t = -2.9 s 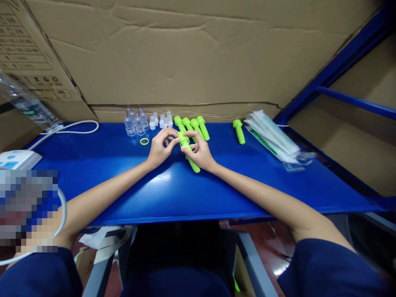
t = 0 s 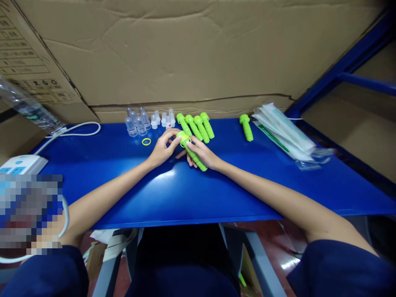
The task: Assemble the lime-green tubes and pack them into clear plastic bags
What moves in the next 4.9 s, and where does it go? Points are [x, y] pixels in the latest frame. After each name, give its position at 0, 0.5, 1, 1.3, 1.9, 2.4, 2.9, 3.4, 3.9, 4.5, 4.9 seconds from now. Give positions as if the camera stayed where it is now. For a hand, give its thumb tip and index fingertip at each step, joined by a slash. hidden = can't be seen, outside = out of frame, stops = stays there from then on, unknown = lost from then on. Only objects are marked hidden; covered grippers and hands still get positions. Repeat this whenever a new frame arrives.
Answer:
lime-green tube: [192, 153] [189, 151] [188, 154] [188, 153] [190, 152] [190, 150] [190, 151] [190, 152] [190, 152] [193, 151] [199, 146]
right hand: [183, 142]/[182, 144] [186, 140]/[183, 140] [181, 146]/[182, 142] [179, 145]/[183, 142] [180, 145]/[183, 140] [180, 147]/[181, 135] [181, 147]/[183, 138] [180, 149]/[181, 137] [182, 146]/[182, 133] [186, 142]/[187, 140] [191, 135]/[181, 144]

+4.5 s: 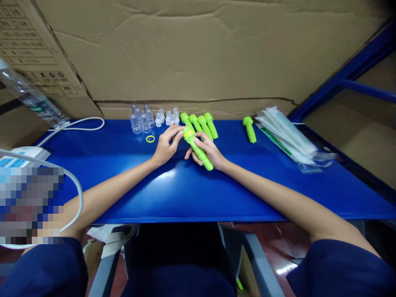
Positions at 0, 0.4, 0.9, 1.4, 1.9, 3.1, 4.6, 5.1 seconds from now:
lime-green tube: [199, 149] [203, 145] [202, 146] [233, 120] [223, 126] stops
lime-green tube: [250, 130] [250, 130] [250, 130] [250, 130] [250, 130] [250, 130] [227, 115] [189, 140]
yellow rubber ring: [189, 134] [191, 133] [187, 137] [230, 109] [223, 117] hidden hidden hidden
yellow rubber ring: [150, 139] [150, 139] [150, 139] hidden hidden hidden [177, 132] [173, 132]
left hand: [184, 132]/[188, 131] [186, 133]/[186, 134] [187, 135]/[183, 139] [164, 132]/[167, 129] [158, 137]/[159, 132] [167, 133]/[173, 131] [173, 134]/[178, 131] [172, 129]/[172, 127]
right hand: [192, 139]/[193, 138] [197, 133]/[186, 142] [196, 142]/[191, 144] [229, 113]/[234, 114] [218, 125]/[225, 117] [226, 123]/[230, 115] [219, 122]/[229, 105] [193, 146]/[188, 138]

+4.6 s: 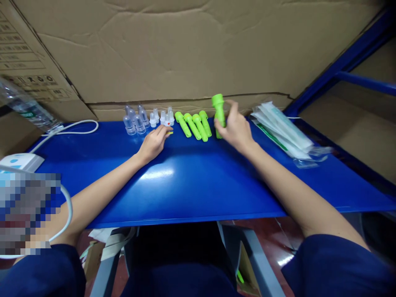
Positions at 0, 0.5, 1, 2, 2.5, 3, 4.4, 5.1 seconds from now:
lime-green tube: [220, 113] [183, 140] [184, 143] [193, 150] [194, 150] [192, 150] [188, 147] [192, 145]
yellow rubber ring: [170, 133] [166, 133] [169, 134] [177, 135] [178, 136] [177, 137] [177, 131] [187, 127]
left hand: [167, 134]/[172, 131] [166, 130]/[166, 128] [170, 130]/[173, 129] [182, 139]/[186, 130] [184, 142]/[184, 133] [182, 141]/[180, 132] [180, 133]/[177, 130] [181, 139]/[187, 124]
right hand: [212, 120]/[222, 103] [187, 146]/[183, 138] [185, 150]/[181, 140] [184, 152]/[178, 130] [184, 152]/[180, 134] [183, 153]/[177, 133] [176, 147]/[180, 132] [180, 139]/[186, 126]

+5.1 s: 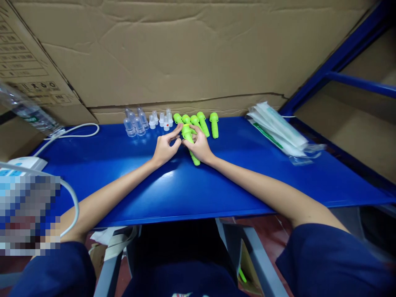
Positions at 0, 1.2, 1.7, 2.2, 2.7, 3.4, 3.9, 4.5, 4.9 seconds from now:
left hand: [180, 140]/[186, 125] [184, 139]/[186, 128] [182, 141]/[187, 131] [180, 141]/[185, 134] [181, 141]/[181, 134] [183, 137]/[179, 132] [181, 136]/[178, 134] [179, 136]/[178, 134] [178, 133]/[176, 131]

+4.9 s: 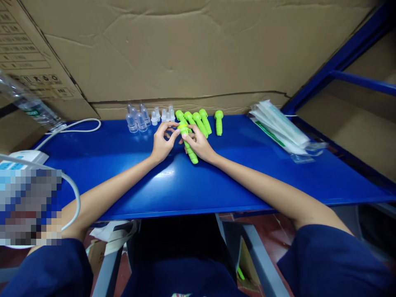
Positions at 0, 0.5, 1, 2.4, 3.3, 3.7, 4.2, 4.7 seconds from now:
right hand: [179, 135]/[184, 129] [182, 135]/[183, 126] [180, 138]/[186, 127] [178, 140]/[184, 126] [180, 140]/[187, 125] [180, 140]/[189, 127] [182, 140]/[188, 129] [178, 144]/[187, 130]

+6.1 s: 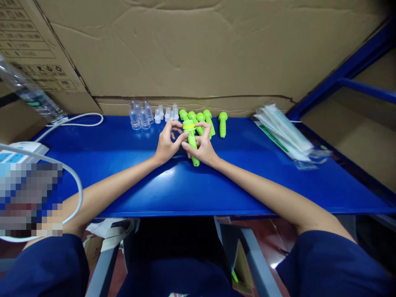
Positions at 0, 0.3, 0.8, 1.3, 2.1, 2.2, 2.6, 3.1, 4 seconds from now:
right hand: [180, 145]/[190, 130] [180, 143]/[188, 127] [183, 142]/[191, 128] [182, 142]/[189, 131] [182, 142]/[188, 130] [182, 141]/[189, 130] [182, 141]/[190, 131] [184, 136]/[187, 133] [182, 140]/[188, 127]

